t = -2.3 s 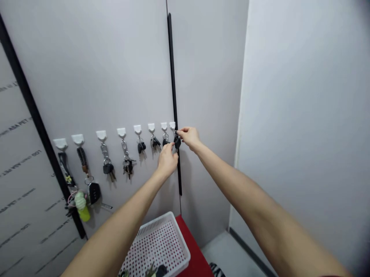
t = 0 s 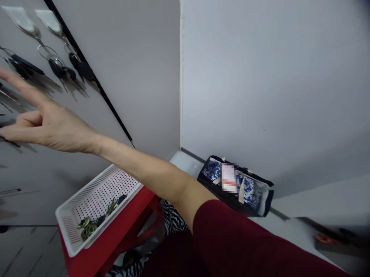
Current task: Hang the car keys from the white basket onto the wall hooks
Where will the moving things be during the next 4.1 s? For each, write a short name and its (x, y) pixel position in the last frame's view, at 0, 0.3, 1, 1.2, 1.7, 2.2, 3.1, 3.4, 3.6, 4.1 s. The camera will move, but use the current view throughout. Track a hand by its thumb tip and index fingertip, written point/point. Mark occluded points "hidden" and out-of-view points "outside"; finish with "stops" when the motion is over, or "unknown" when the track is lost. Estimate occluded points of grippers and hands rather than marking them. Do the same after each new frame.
lanyard keychain with neon yellow fob: outside outside outside outside outside outside outside hidden outside (16, 219)
black car fob with braided strap: outside outside outside outside outside outside hidden hidden hidden (33, 199)
black-headed key set on metal clip: outside outside outside outside outside outside outside outside outside (58, 174)

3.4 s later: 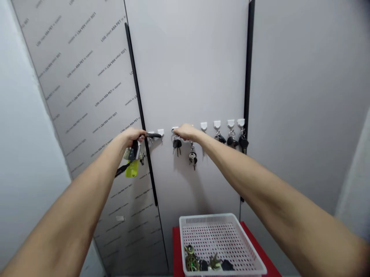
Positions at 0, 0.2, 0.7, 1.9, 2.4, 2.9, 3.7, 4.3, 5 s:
lanyard keychain with neon yellow fob: (132, 164) (153, 160) (187, 211) (204, 241) (217, 252) stops
black car fob with braided strap: (136, 146) (143, 150) (181, 200) hidden hidden hidden hidden hidden hidden
black-headed key set on metal clip: (177, 143) (173, 147) (208, 200) (240, 247) hidden hidden hidden hidden hidden
bunch of several keys on metal clip: (193, 156) (193, 156) (193, 156) (193, 156) (196, 152) (193, 137) (217, 227) hidden hidden
small black keys on ring: (208, 141) (208, 141) (208, 141) (208, 141) (207, 143) (207, 127) (225, 234) hidden hidden
black car key on ring: (243, 142) (243, 142) (243, 142) (243, 142) (243, 142) (243, 142) (243, 142) (244, 143) (237, 138)
left hand: (148, 134)/(148, 133) (152, 132)/(153, 132) (193, 177)/(193, 173) (232, 248)/(232, 244) (197, 158)/(190, 153) (189, 132)/(188, 132) (211, 228)/(214, 224) (218, 163)/(213, 156) (233, 136)/(234, 139)
right hand: (176, 134)/(178, 138) (171, 137)/(174, 142) (208, 189)/(211, 193) (246, 246)/(246, 252) (207, 146)/(210, 142) (209, 130)/(209, 131) (236, 241)/(227, 234) (249, 148)/(249, 140) (239, 140)/(241, 140)

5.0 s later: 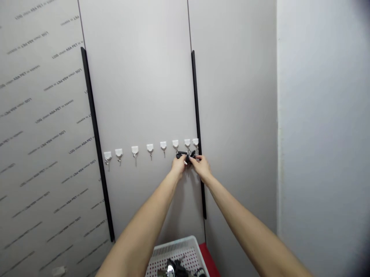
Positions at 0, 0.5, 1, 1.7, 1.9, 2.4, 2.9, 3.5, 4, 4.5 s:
ring of black and silver keys: (180, 156) (179, 149) (173, 170) (162, 204) (160, 249) (158, 268) (150, 271) stops
ring of black-headed keys: (188, 159) (187, 154) (188, 148) (172, 194) (169, 252) hidden hidden hidden hidden hidden
black car key on ring: (194, 155) (197, 148) (195, 138) (178, 179) (174, 232) (174, 259) hidden hidden hidden hidden
right hand: (190, 159)/(194, 158) (193, 150)/(199, 146) (191, 142)/(194, 136) (174, 190)/(171, 177) (173, 245)/(166, 230) (174, 265)/(170, 255) (155, 175)/(152, 197) (146, 202)/(152, 219) (175, 265)/(174, 265) outside

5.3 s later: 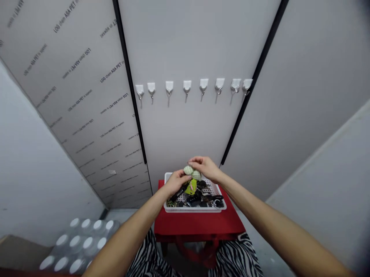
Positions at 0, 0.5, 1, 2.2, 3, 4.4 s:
lanyard keychain with neon yellow fob: (192, 182) (174, 166) (167, 164) (143, 133) (146, 137) (144, 137)
black car fob with braided strap: (209, 202) (209, 202) (209, 202) (209, 202) (209, 202) (188, 187)
left hand: (193, 177)/(194, 175) (171, 157)/(181, 161) unknown
right hand: (191, 164)/(189, 166) (189, 185)/(186, 181) (191, 161)/(187, 159) (138, 97)/(139, 95) (178, 155)/(176, 154) (202, 194)/(194, 188)

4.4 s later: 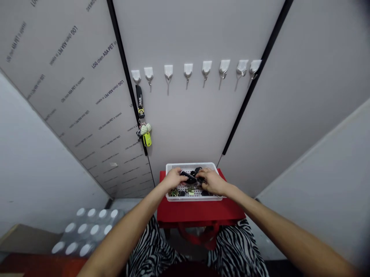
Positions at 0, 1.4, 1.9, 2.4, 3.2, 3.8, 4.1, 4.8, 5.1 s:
black car fob with braided strap: (190, 177) (159, 125) (154, 119) stops
bunch of several keys on metal clip: hidden hidden hidden hidden (193, 179) (192, 178) (190, 175) (188, 161) (187, 156)
left hand: (188, 179)/(187, 176) (150, 105)/(155, 112) (149, 97)/(153, 100) unknown
right hand: (203, 184)/(196, 178) (149, 99)/(153, 95) (148, 91)/(149, 92) (165, 118)/(164, 116) (199, 178)/(196, 177) (197, 175)/(191, 172) (196, 174)/(189, 173) (191, 150)/(191, 152) (192, 147)/(192, 149)

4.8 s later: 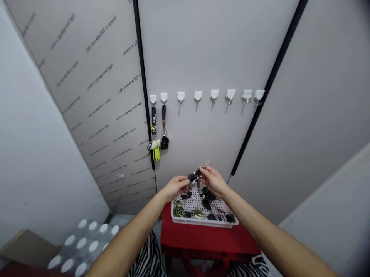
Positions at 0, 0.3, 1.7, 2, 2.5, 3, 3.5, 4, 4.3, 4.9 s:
bunch of several keys on metal clip: (195, 178) (194, 174) (186, 168) (185, 153) (181, 121) (179, 126) stops
ring of black and silver keys: (186, 195) (186, 195) (186, 195) (186, 195) (186, 195) (186, 195) (186, 195) (189, 194) (189, 194) (193, 188)
left hand: (191, 181)/(192, 182) (186, 174)/(185, 172) (184, 160)/(185, 162) (181, 134)/(182, 135) (178, 116)/(181, 111) (177, 128)/(179, 122) (189, 190)/(192, 186) (188, 194)/(191, 194) (188, 193)/(189, 193) (191, 185)/(193, 182)
right hand: (199, 168)/(199, 170) (201, 166)/(200, 167) (192, 161)/(192, 157) (182, 142)/(181, 142) (180, 107)/(178, 109) (182, 116)/(180, 115) (211, 190)/(207, 188) (211, 196)/(204, 192) (209, 194)/(204, 192) (196, 186)/(192, 186)

